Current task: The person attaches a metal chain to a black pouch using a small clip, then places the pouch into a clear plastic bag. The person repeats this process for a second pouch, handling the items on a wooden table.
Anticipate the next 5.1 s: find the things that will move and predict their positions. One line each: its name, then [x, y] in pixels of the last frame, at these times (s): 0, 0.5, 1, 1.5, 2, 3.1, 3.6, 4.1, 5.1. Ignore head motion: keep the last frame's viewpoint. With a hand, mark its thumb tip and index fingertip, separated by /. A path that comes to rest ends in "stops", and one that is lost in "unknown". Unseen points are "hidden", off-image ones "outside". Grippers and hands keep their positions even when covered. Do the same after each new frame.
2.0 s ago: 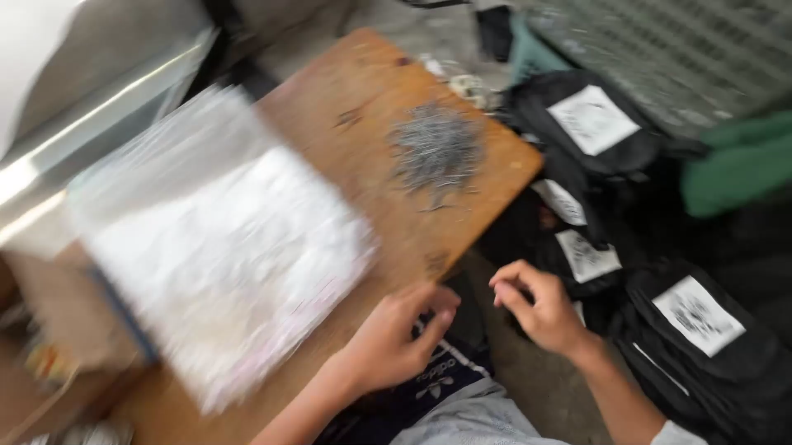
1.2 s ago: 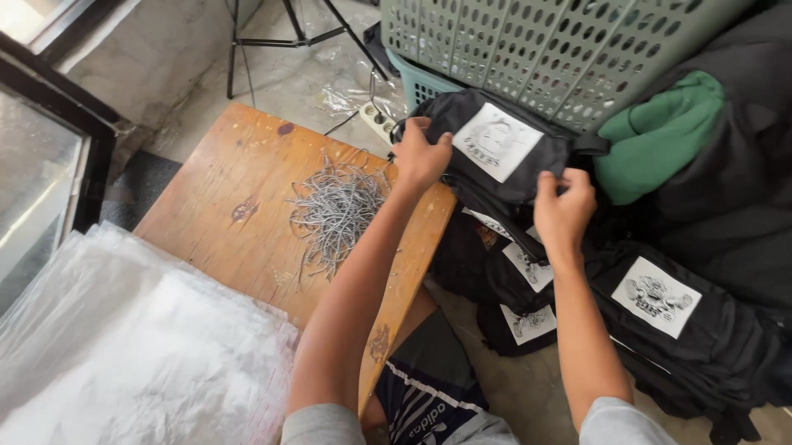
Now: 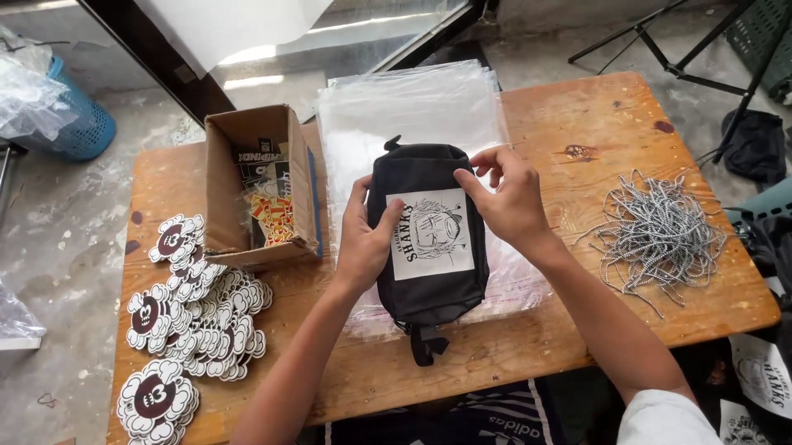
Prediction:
black pouch with Shanks label: [428, 234] [418, 234] [423, 241] [426, 249] [422, 242] [421, 211] stops
skull-and-crossbones hang tag: [155, 397] [155, 397] [155, 397] [155, 397] [155, 397] [155, 397] [155, 397] [155, 397] [130, 414]
left hand: [397, 200]/[390, 178] [390, 204]/[380, 178] [394, 211]/[388, 187] [397, 214]/[392, 189] [390, 206]/[385, 192] [411, 228]/[400, 229] [474, 253]/[470, 258] [409, 283]/[414, 283] outside
right hand: [460, 172]/[474, 167] [449, 170]/[454, 162] [456, 176]/[461, 171] [454, 192]/[457, 177] [449, 182]/[466, 174] [592, 133]/[591, 138] [579, 242]/[582, 241] [689, 121]/[724, 133] [177, 416]/[161, 379]

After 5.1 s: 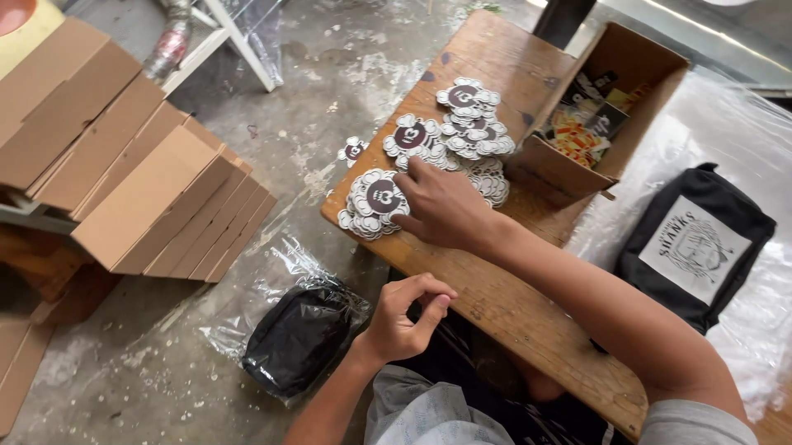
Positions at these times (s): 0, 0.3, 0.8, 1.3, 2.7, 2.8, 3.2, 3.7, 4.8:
skull-and-crossbones hang tag: [384, 197] [379, 197] [480, 215] outside [785, 280] [783, 280] [770, 286] [763, 291] hidden
silver chain-like tag cord: hidden hidden [449, 319] hidden outside outside outside [758, 296] hidden
left hand: [448, 291]/[453, 299] [436, 298]/[443, 305] [453, 279]/[460, 263] [772, 309]/[766, 296] [726, 282]/[711, 280] [724, 283]/[708, 282] [707, 277]/[705, 279] [697, 275]/[692, 284] [624, 304]/[652, 323]
right hand: [395, 224]/[405, 190] [396, 236]/[399, 188] [472, 265]/[492, 194] [773, 367]/outside [758, 286]/[763, 284] [756, 288]/[759, 287] [748, 298]/[742, 280] [761, 292]/[746, 284] [772, 337]/[760, 333]

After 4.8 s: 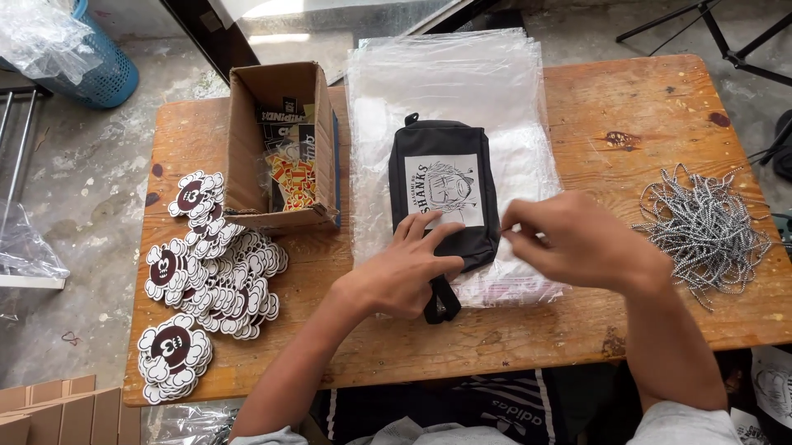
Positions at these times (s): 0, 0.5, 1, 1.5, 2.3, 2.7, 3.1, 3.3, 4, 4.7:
skull-and-crossbones hang tag: hidden hidden hidden [486, 261] [469, 260] [472, 252] [474, 255] [475, 279] stops
silver chain-like tag cord: hidden [507, 240] [478, 253] [427, 247] [445, 238] [454, 228] [454, 231] [450, 236] [453, 224] [448, 231]
left hand: [418, 286]/[448, 284] [442, 254]/[422, 264] [439, 257]/[443, 268] [414, 237]/[410, 245] [432, 209]/[433, 214] [440, 217]/[443, 213] [446, 228]/[448, 226] [446, 225]/[448, 226] [448, 225]/[448, 213] [444, 225]/[434, 217]
right hand: [510, 243]/[505, 243] [467, 259]/[473, 262] [446, 262]/[452, 264] [484, 228]/[464, 224] [465, 232]/[461, 217] [471, 205]/[473, 191] [462, 211]/[468, 190] [454, 232]/[438, 207] [463, 217]/[464, 203] [449, 234]/[443, 220]

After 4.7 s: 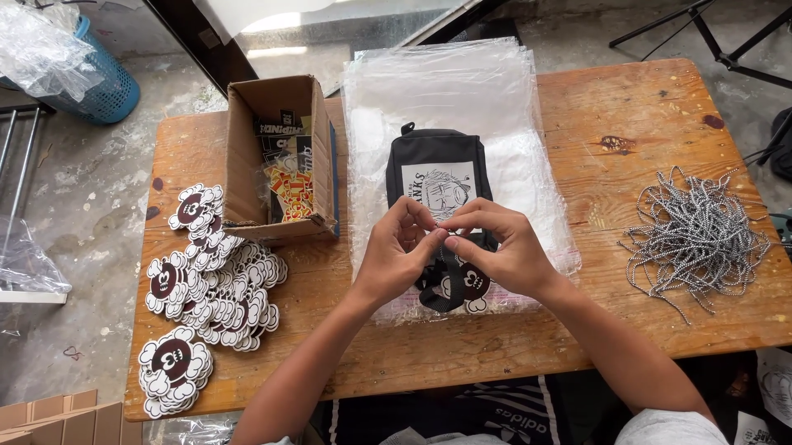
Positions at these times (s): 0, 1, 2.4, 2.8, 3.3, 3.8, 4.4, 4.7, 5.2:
skull-and-crossbones hang tag: [470, 282] [466, 286] [464, 292] [463, 296] [462, 294] [464, 293] [461, 293] [462, 295] [468, 295]
left hand: [442, 232]/[432, 224] [449, 240]/[453, 238] [444, 236]/[446, 241] [444, 238]/[444, 244] [440, 236]/[444, 240] [441, 230]/[445, 235] [442, 233]/[446, 239] [442, 232]/[445, 237] [441, 240]/[439, 242]
right hand: [448, 240]/[441, 227] [460, 232]/[456, 241] [455, 235]/[452, 237] [453, 233]/[455, 242] [448, 236]/[449, 238] [460, 236]/[458, 236] [459, 227]/[456, 230] [459, 225]/[460, 228] [462, 233]/[459, 229]

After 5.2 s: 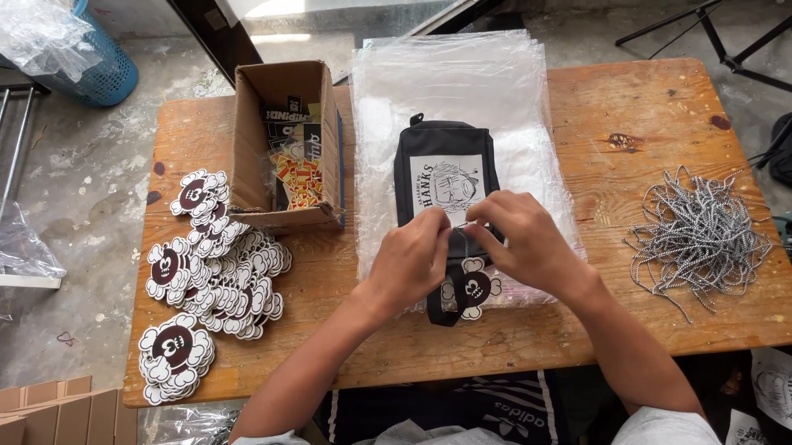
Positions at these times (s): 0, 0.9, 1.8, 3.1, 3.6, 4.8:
black pouch with Shanks label: [447, 190] [440, 203] [460, 215] [580, 308] [555, 349] [508, 235]
skull-and-crossbones hang tag: [474, 288] [441, 231] [477, 237] [542, 214] stops
silver chain-like tag cord: [462, 237] [457, 267] stops
clear plastic bag: [458, 169] [458, 169] [458, 169] [456, 176] [468, 173] [469, 192]
left hand: [448, 231]/[446, 233] [419, 228]/[412, 213] [475, 214]/[462, 206] [449, 263]/[443, 265] [470, 253]/[464, 255] [502, 270]/[504, 259]
right hand: [470, 226]/[467, 221] [447, 200]/[442, 186] [517, 217]/[528, 201] [666, 340]/[648, 311] [647, 362]/[616, 344] [547, 281]/[551, 249]

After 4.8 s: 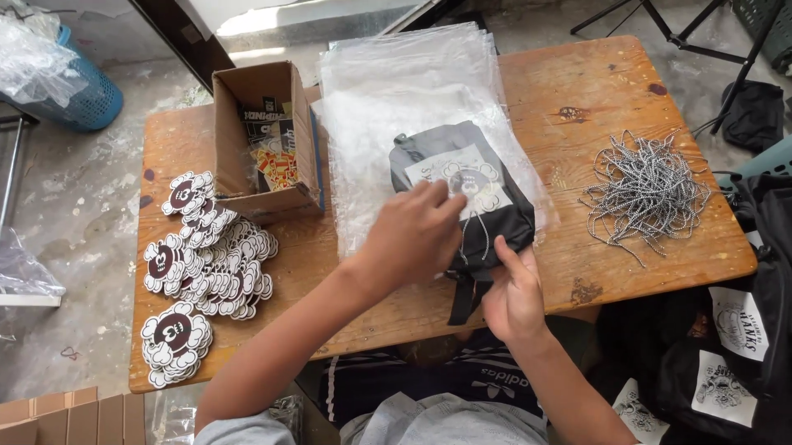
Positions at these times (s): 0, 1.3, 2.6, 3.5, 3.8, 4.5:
black pouch with Shanks label: [463, 198] [461, 157] [461, 164] [458, 170] [457, 167] [451, 168]
clear plastic bag: [429, 167] [438, 176] [441, 197] [448, 202] [446, 201] [420, 189]
left hand: [456, 226]/[458, 215] [387, 282]/[384, 258] [481, 242]/[491, 205] [436, 221]/[436, 181] [433, 220]/[431, 177] [279, 209]/[260, 181]
right hand: [499, 233]/[502, 206] [480, 215]/[482, 211] [340, 392]/[336, 376] [465, 221]/[466, 167] [466, 217]/[468, 168] [268, 119]/[270, 117]

